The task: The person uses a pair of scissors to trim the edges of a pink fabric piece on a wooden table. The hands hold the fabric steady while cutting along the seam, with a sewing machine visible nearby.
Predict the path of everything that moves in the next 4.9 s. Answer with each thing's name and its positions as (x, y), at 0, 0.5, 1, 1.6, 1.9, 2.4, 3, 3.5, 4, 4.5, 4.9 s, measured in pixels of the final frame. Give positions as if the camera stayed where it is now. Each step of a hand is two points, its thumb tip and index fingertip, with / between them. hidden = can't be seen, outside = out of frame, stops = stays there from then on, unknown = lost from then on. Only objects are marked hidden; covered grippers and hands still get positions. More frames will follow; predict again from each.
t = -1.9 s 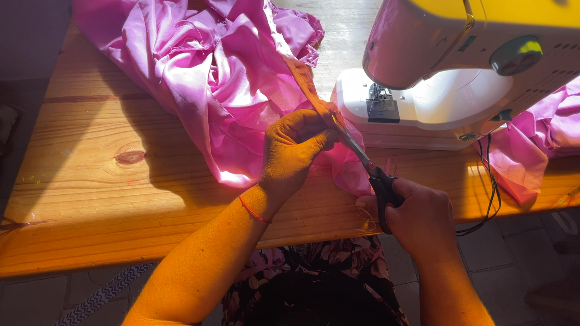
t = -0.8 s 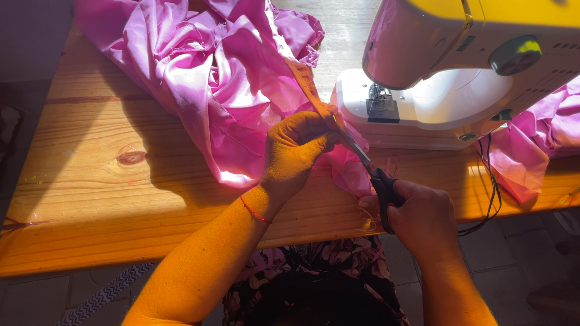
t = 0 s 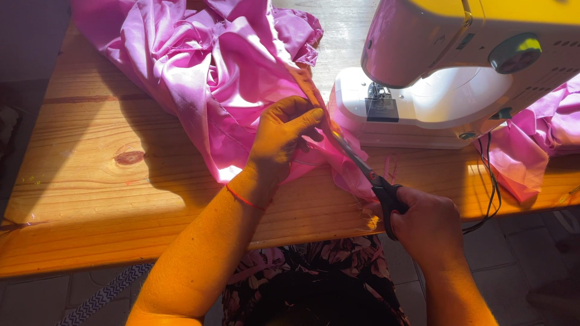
black-handled scissors: (372, 177) (372, 174) (371, 172) (370, 172) (369, 169) (367, 169) (366, 169) (366, 173) (371, 169) stops
left hand: (327, 110)/(320, 112) (326, 119)/(318, 107) (328, 121)/(320, 107) (329, 122)/(321, 109) (332, 123)/(325, 112) (334, 128)/(325, 113) (337, 131)/(328, 116) (320, 94)/(321, 111) (334, 122)/(326, 114) (336, 125)/(329, 114) (339, 127)/(333, 114)
right hand: (386, 209)/(397, 211) (385, 211)/(392, 209) (377, 206)/(388, 207) (357, 205)/(386, 210) (357, 203)/(385, 209) (354, 202)/(379, 211) (352, 200)/(376, 209) (361, 207)/(379, 211) (379, 207)/(386, 206) (382, 202)/(387, 199) (363, 202)/(384, 203)

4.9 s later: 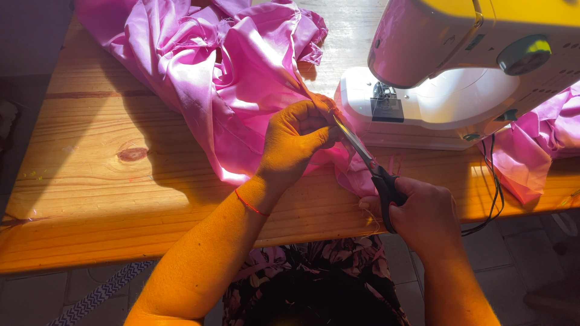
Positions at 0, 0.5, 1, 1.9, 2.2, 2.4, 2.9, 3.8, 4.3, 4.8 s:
black-handled scissors: (374, 166) (373, 164) (371, 177) (374, 180) (376, 173) (376, 172) (375, 171) (371, 168) stops
left hand: (346, 127)/(340, 114) (349, 131)/(343, 122) (320, 106)/(299, 110) (312, 91)/(311, 103) (334, 114)/(321, 80) (336, 120)/(319, 76) (341, 126)/(319, 73) (343, 130)/(322, 78) (345, 132)/(324, 79) (347, 135)/(327, 83)
right hand: (368, 202)/(389, 203) (385, 199)/(395, 199) (386, 208)/(402, 212) (383, 211)/(401, 215) (388, 206)/(400, 208) (388, 206)/(401, 206) (370, 204)/(390, 208) (354, 199)/(381, 207) stops

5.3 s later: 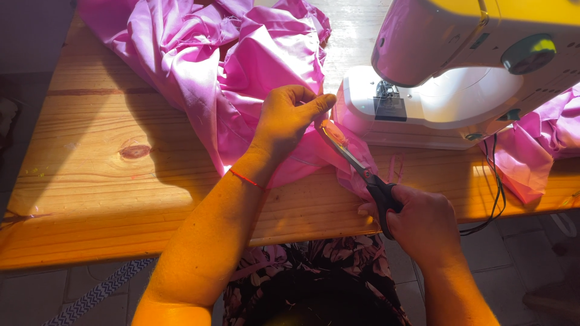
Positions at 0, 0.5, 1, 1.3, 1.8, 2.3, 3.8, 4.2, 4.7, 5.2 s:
black-handled scissors: (366, 174) (377, 170) (375, 170) (377, 169) stops
left hand: (336, 94)/(326, 107) (332, 102)/(325, 75) (336, 109)/(328, 78) (340, 111)/(331, 77) (343, 117)/(332, 79) (344, 120)/(334, 81) (343, 124)/(334, 84) (349, 128)/(340, 87) (336, 94)/(329, 100) (334, 104)/(330, 100)
right hand: (377, 209)/(399, 213) (386, 205)/(397, 206) (371, 202)/(393, 210) (361, 201)/(388, 210) (359, 198)/(386, 208) (359, 197)/(384, 208) (359, 198)/(387, 208) (365, 200)/(385, 208) (369, 200)/(390, 203) (383, 200)/(389, 201)

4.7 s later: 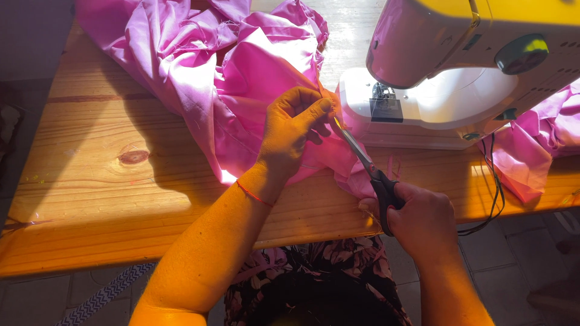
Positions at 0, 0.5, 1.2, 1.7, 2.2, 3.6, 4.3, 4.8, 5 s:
black-handled scissors: (372, 168) (376, 168) (376, 167) (377, 174) (380, 126) (331, 187) (350, 177) (385, 183) (383, 184)
left hand: (331, 98)/(325, 103) (330, 107)/(326, 104) (332, 109)/(327, 107) (331, 109)/(326, 108) (338, 113)/(337, 112) (309, 92)/(304, 110) (340, 135)/(335, 136) (331, 126)/(337, 126) (330, 125)/(337, 127)
right hand: (367, 202)/(389, 205) (381, 202)/(387, 203) (361, 198)/(386, 209) (360, 206)/(387, 216) (346, 141)/(360, 145) (334, 186)/(355, 184) (336, 195)/(363, 163) (378, 224)/(399, 223) (371, 225)/(400, 231)

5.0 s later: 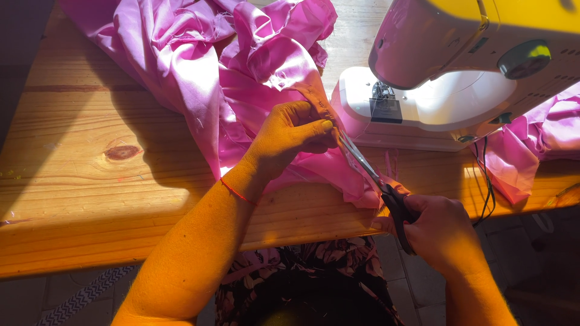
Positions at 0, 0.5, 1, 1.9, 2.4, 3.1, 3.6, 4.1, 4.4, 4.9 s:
black-handled scissors: (381, 184) (379, 187) (376, 184) (374, 177) (371, 170) (374, 168) (371, 162) (371, 163) (371, 162) (370, 155)
left hand: (331, 124)/(338, 126) (332, 126)/(338, 125) (334, 125)/(338, 126) (339, 132)/(341, 134) (344, 135)/(344, 132) (336, 125)/(333, 124) (335, 130)/(332, 127) (319, 101)/(321, 113) (326, 123)/(330, 122) (332, 129)/(328, 131)
right hand: (369, 225)/(397, 231) (374, 227)/(388, 225) (371, 226)/(373, 213) (364, 218)/(373, 209) (372, 201)/(376, 206) (378, 204)/(383, 207) (381, 192)/(389, 193) (387, 195)/(391, 192) (393, 197)/(399, 201) (398, 188)/(398, 186)

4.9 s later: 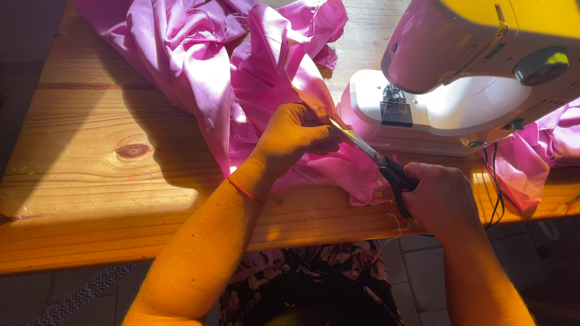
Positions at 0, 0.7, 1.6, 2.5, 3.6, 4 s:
black-handled scissors: (379, 158) (381, 160) (378, 156) (378, 155) (399, 165) (346, 155)
left hand: (344, 132)/(340, 134) (328, 113)/(334, 116) (337, 127)/(345, 124) (339, 127)/(341, 126) (335, 128)/(340, 124) (335, 112)/(323, 117)
right hand: (407, 192)/(407, 190) (413, 196)/(413, 196) (411, 190)/(409, 184) (411, 190)/(413, 188) (393, 202)/(411, 198) (342, 172)/(357, 157)

